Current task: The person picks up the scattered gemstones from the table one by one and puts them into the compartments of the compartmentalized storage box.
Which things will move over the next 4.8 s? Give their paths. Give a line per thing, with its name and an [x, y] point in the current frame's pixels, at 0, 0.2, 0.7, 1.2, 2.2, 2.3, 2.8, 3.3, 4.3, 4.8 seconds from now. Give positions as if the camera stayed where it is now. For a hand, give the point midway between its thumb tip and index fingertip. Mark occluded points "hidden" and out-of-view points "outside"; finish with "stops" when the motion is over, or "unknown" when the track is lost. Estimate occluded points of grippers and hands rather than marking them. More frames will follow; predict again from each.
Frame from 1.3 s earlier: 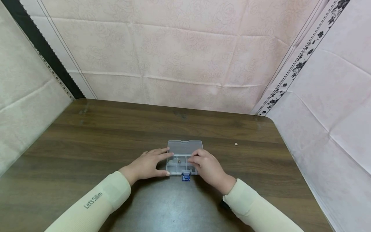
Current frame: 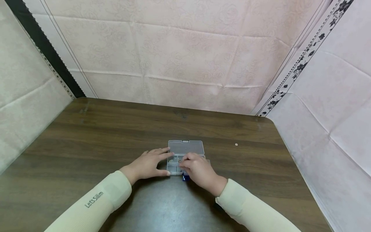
right hand: [179, 169] [177, 168] [175, 163] [185, 157] [208, 146] [210, 146] [219, 143] [226, 140] [232, 139] [233, 141]

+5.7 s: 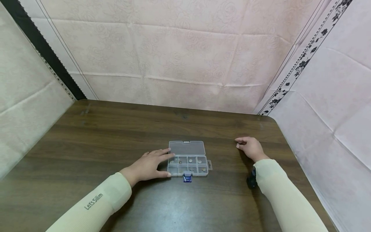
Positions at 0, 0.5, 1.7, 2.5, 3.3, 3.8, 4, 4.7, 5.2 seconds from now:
small white gemstone: [238, 144] [238, 145] [231, 139] [223, 140] [206, 147] [195, 152] [189, 155] [180, 161] [174, 166]
right hand: [235, 143] [235, 144] [229, 139] [221, 140] [205, 147] [194, 154] [189, 157] [179, 163] [173, 168]

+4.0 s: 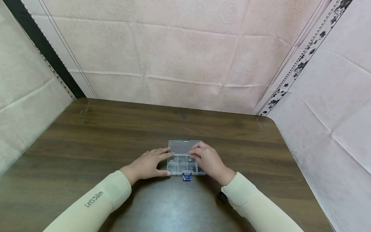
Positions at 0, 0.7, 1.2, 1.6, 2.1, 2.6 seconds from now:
small white gemstone: [189, 154] [180, 160] [174, 165] hidden hidden hidden
right hand: [189, 156] [178, 162] [173, 167] [170, 168] [165, 165] unknown

